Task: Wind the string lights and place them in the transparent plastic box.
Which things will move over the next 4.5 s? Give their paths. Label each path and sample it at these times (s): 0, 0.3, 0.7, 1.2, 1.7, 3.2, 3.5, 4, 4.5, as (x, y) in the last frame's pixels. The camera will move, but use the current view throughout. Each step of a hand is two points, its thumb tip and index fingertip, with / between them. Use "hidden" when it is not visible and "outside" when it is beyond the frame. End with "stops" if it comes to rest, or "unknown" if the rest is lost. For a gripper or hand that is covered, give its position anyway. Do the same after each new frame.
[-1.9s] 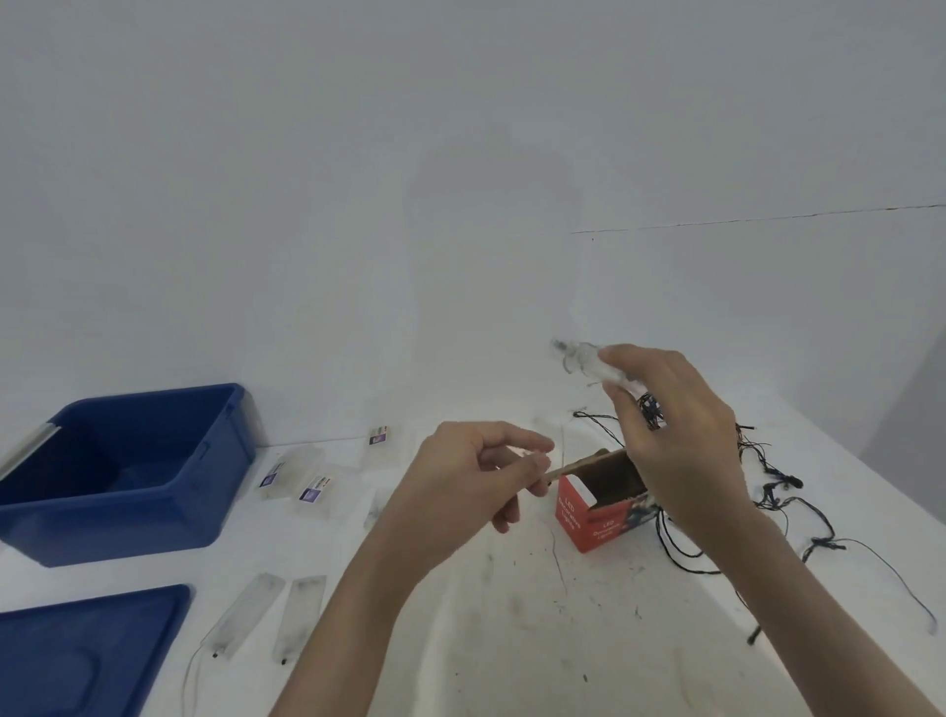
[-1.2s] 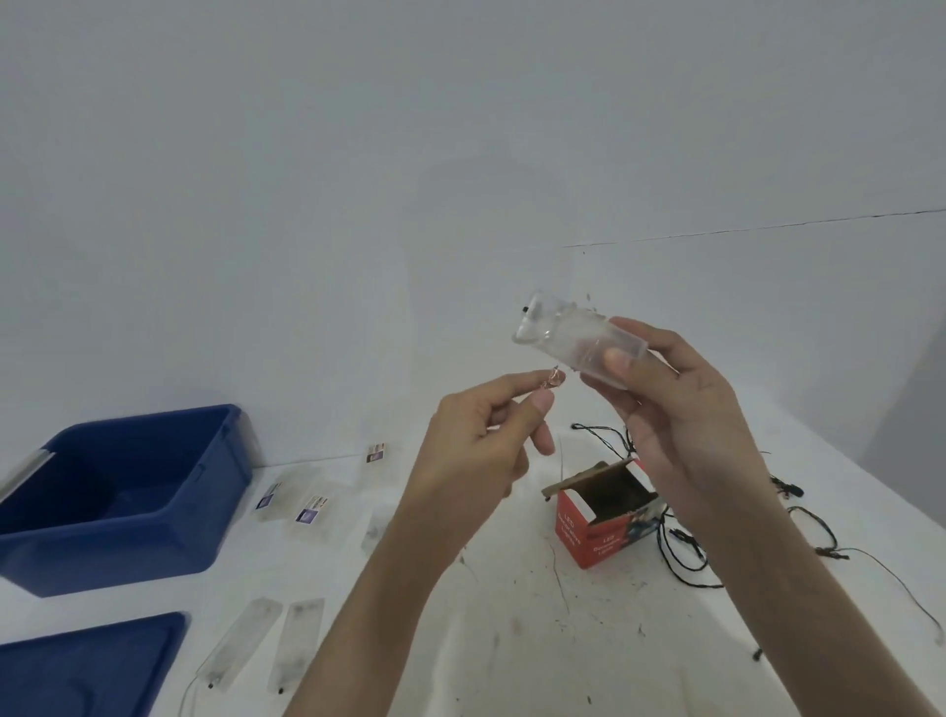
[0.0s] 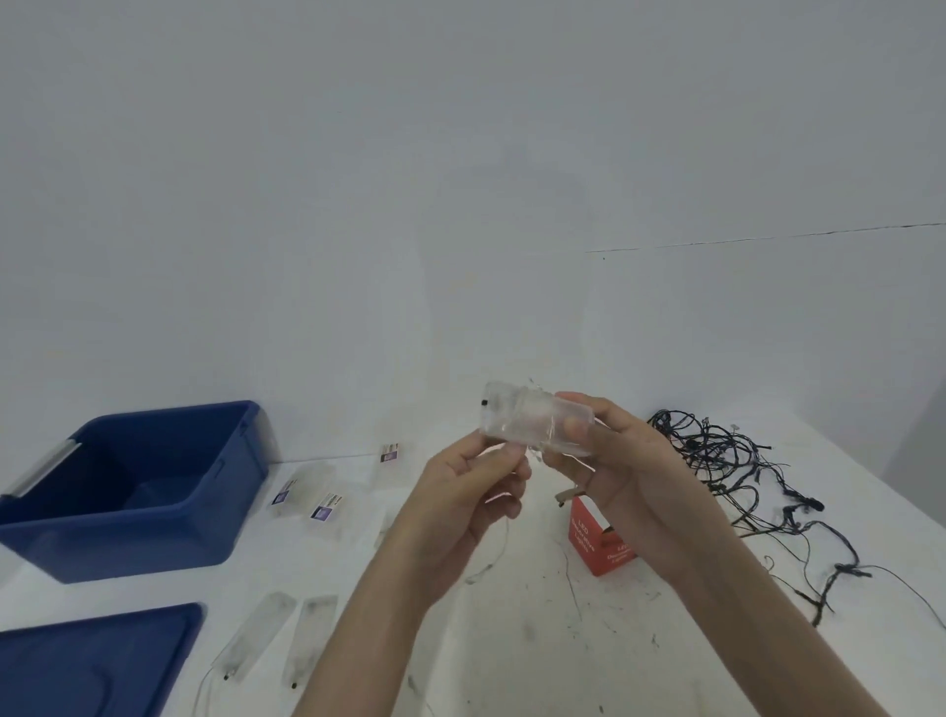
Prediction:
string lights with clear battery pack: (537, 418) (546, 400) (557, 392) (543, 442) (512, 484) (507, 491) (506, 496) (503, 510) (495, 459)
left hand: (528, 454)/(547, 452) (554, 482)/(563, 466) (530, 463)/(538, 471) (525, 412)/(531, 428) (514, 445)/(517, 444) (506, 441)/(497, 460) (501, 436)/(496, 456) (502, 456)/(506, 469) (480, 475)/(504, 486)
right hand: (555, 436)/(549, 408) (568, 414)/(571, 388) (569, 402)/(582, 372) (544, 440)/(546, 411) (537, 501)/(526, 459) (511, 495)/(508, 462) (520, 502)/(513, 467) (534, 516)/(516, 479) (530, 469)/(492, 448)

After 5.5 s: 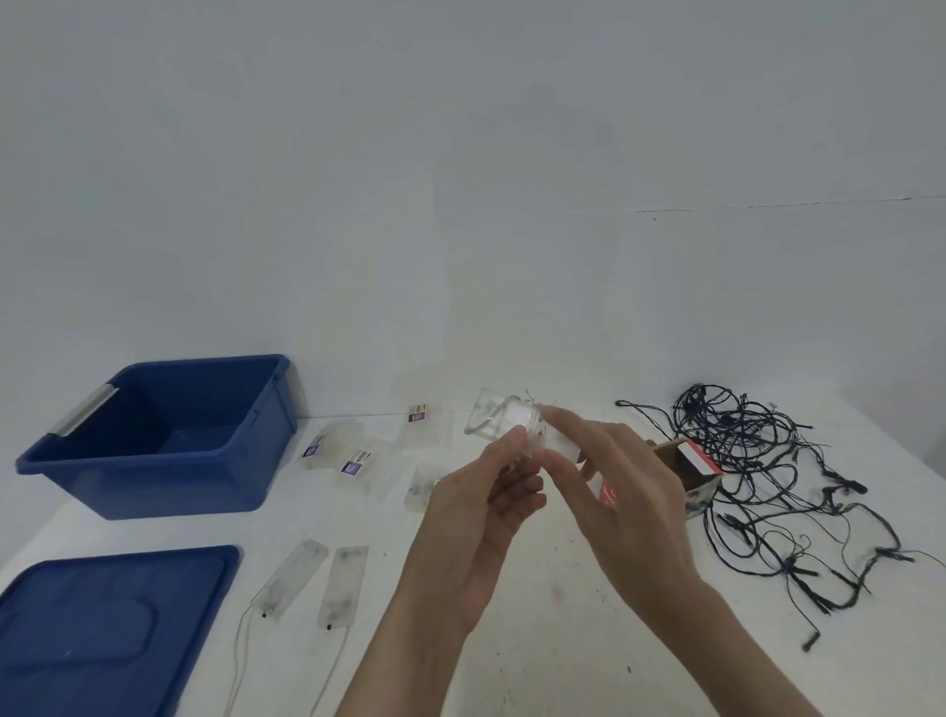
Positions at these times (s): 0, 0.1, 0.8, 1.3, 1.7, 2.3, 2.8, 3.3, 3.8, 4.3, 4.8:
string lights with clear battery pack: (525, 426) (523, 424) (514, 445) (434, 474) (425, 469) (456, 466) (480, 457) (459, 425) (497, 430) (504, 442) (509, 447)
transparent plastic box with purple label: (362, 463) (362, 463) (362, 463) (362, 463) (362, 463) (368, 460) (364, 463) (412, 461) (447, 454) stops
left hand: (528, 431)/(548, 445) (525, 431)/(548, 443) (513, 458)/(533, 459) (427, 477)/(431, 487) (412, 464)/(416, 474) (370, 470)/(352, 447) (374, 476)/(340, 443) (458, 465)/(405, 421) (425, 444)/(431, 407) (417, 437)/(436, 401) (426, 425)/(433, 390)
right hand: (544, 449)/(550, 399) (544, 447)/(548, 398) (541, 435)/(503, 421) (450, 463)/(430, 478) (433, 456)/(410, 479) (465, 455)/(446, 479) (490, 450)/(472, 473) (481, 419)/(439, 434) (514, 429)/(484, 429) (519, 443)/(491, 443) (519, 450)/(495, 462)

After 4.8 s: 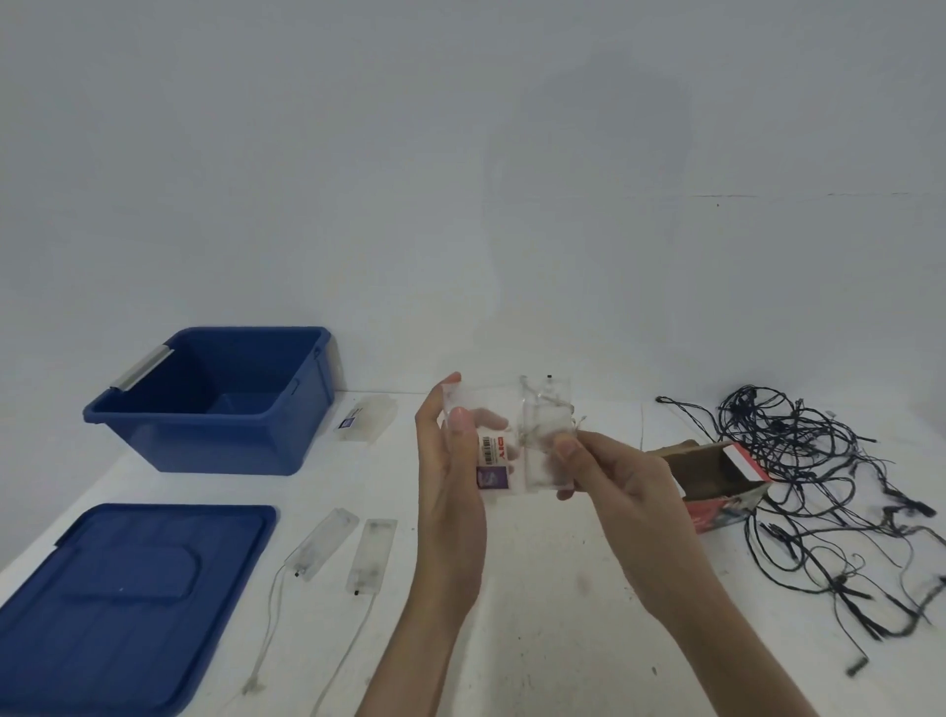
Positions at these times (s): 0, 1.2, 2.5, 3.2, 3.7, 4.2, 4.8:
string lights with clear battery pack: (548, 433) (541, 446) (481, 427) (499, 430) (499, 428) (510, 431) (549, 460)
transparent plastic box with purple label: (486, 439) (531, 458) (482, 429) (501, 432) (503, 428) (513, 430) (555, 459)
left hand: (466, 403)/(474, 370) (533, 433)/(521, 398) (466, 404)/(496, 399) (494, 411)/(517, 391) (497, 403)/(499, 381) (507, 400)/(497, 378) (568, 516)/(515, 370)
right hand: (559, 437)/(533, 447) (587, 430)/(552, 415) (565, 446)/(528, 418) (573, 430)/(567, 392) (560, 454)/(548, 411) (559, 485)/(565, 387) (571, 504)/(586, 366)

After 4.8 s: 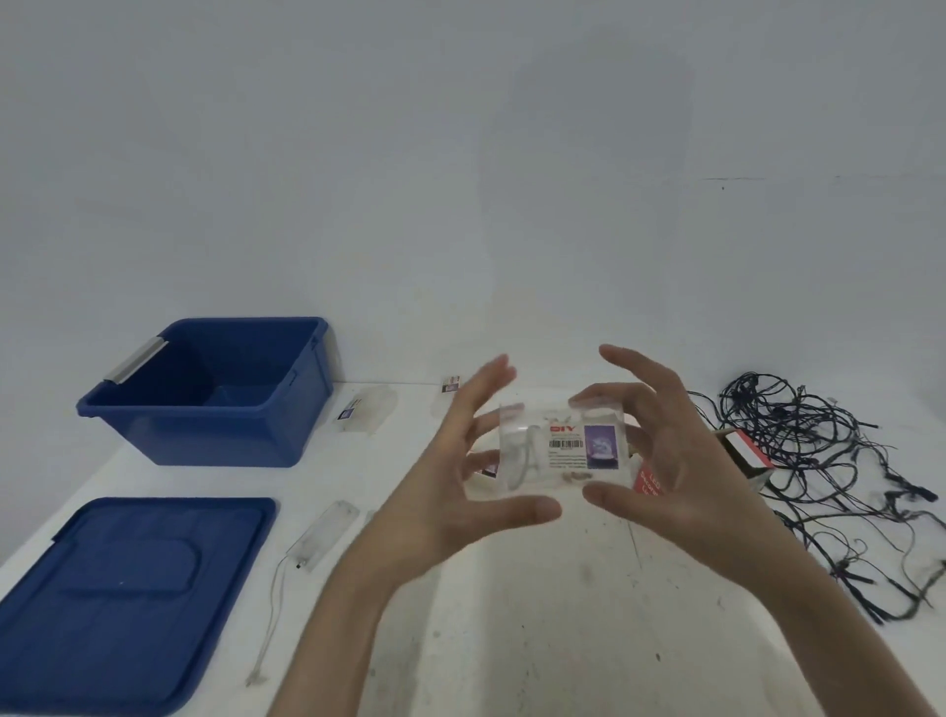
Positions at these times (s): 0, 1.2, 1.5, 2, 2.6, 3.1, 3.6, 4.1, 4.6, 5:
string lights with clear battery pack: (556, 449) (530, 432) (527, 420) (501, 442) (500, 440) (505, 434) (512, 436) (505, 433) stops
transparent plastic box with purple label: (563, 448) (537, 431) (532, 420) (505, 442) (503, 442) (513, 434) (518, 437) (509, 432) (512, 429) (517, 426)
left hand: (575, 506)/(519, 358) (518, 473)/(490, 390) (506, 433)/(495, 398) (496, 420)/(509, 397) (494, 417)/(499, 394) (502, 410)/(500, 387) (513, 412)/(498, 387) (510, 404)/(485, 377) (511, 402)/(491, 375) (513, 397)/(494, 372)
right hand: (577, 493)/(594, 353) (546, 469)/(558, 373) (552, 440)/(568, 402) (533, 439)/(530, 432) (529, 458)/(530, 426) (561, 432)/(558, 399) (566, 435)/(563, 411) (544, 439)/(535, 417) (550, 426)/(557, 379) (563, 421)/(566, 379)

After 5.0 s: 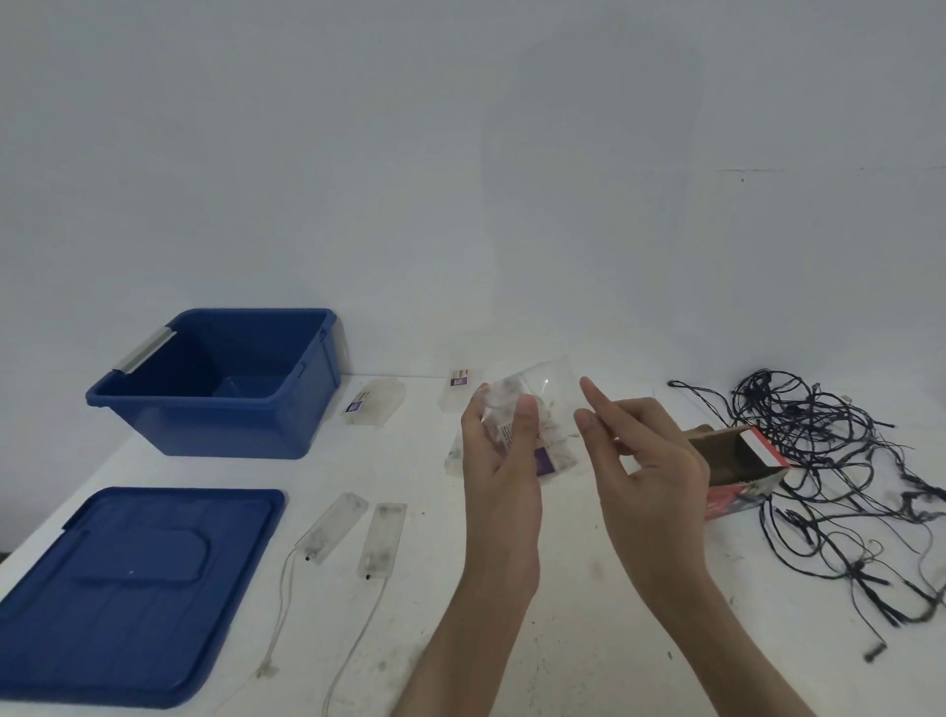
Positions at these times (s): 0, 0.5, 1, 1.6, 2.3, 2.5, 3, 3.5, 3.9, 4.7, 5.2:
string lights with clear battery pack: (525, 423) (526, 413) (545, 423) (527, 434) (519, 434) (520, 434) (523, 438) (529, 442) (527, 437) (516, 424) (527, 441)
transparent plastic box with purple label: (532, 421) (531, 413) (551, 421) (533, 433) (525, 434) (524, 434) (527, 437) (533, 440) (532, 434) (521, 422) (533, 439)
left hand: (530, 392)/(508, 366) (537, 384)/(524, 361) (544, 400)/(518, 399) (535, 415)/(510, 407) (516, 394)/(531, 391) (514, 392)/(526, 386) (515, 392)/(528, 390) (520, 392)/(533, 392) (518, 389)/(539, 385) (498, 385)/(502, 388) (533, 472)/(502, 378)
right hand: (580, 417)/(583, 374) (563, 426)/(563, 374) (537, 467)/(587, 357) (546, 461)/(550, 387) (581, 435)/(571, 403) (578, 435)/(568, 414) (578, 444)/(568, 419) (584, 445)/(574, 418) (580, 438)/(573, 392) (505, 494)/(543, 386) (542, 484)/(543, 409)

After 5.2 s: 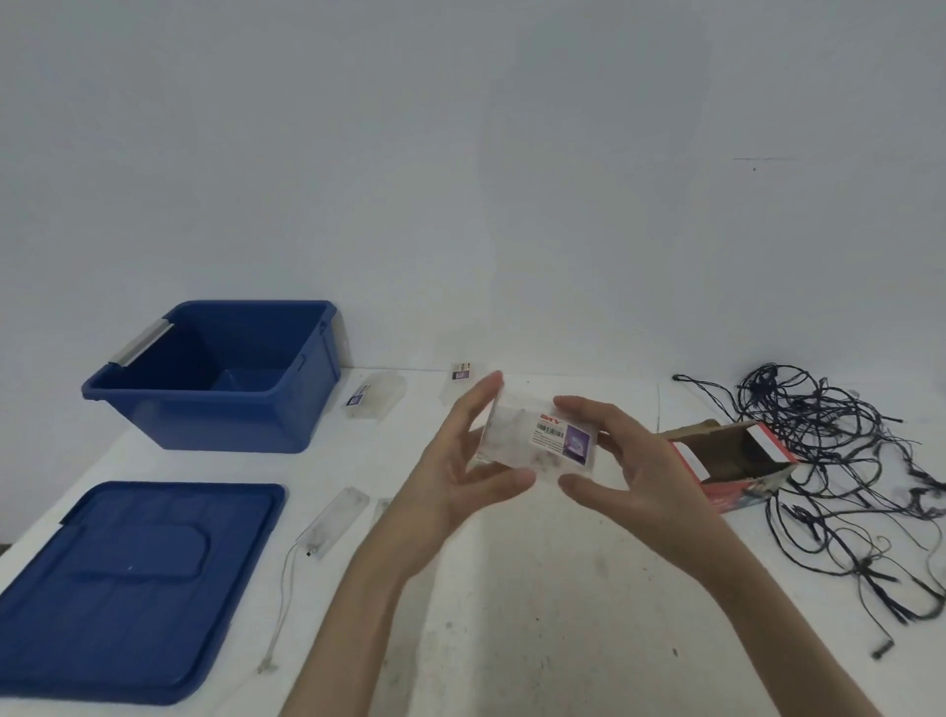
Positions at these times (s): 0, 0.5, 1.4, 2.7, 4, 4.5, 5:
string lights with clear battery pack: (534, 438) (538, 453) (548, 447) (560, 460) (560, 460) (560, 460) hidden
transparent plastic box with purple label: (540, 436) (543, 452) (550, 448) (565, 460) stops
string lights with clear battery pack: (380, 510) (380, 510) hidden (571, 403) (650, 337) (664, 401) (733, 320)
left hand: (540, 470)/(508, 372) (535, 485)/(510, 395) (446, 472)/(443, 445) (496, 389)/(518, 364) (581, 419)/(604, 402) (556, 350)/(566, 368) (589, 430)/(625, 423)
right hand: (549, 482)/(549, 405) (539, 486)/(544, 418) (528, 454)/(559, 428) (590, 390)/(555, 381) (628, 351)/(641, 317) (631, 403)/(615, 383) (692, 342)/(680, 305)

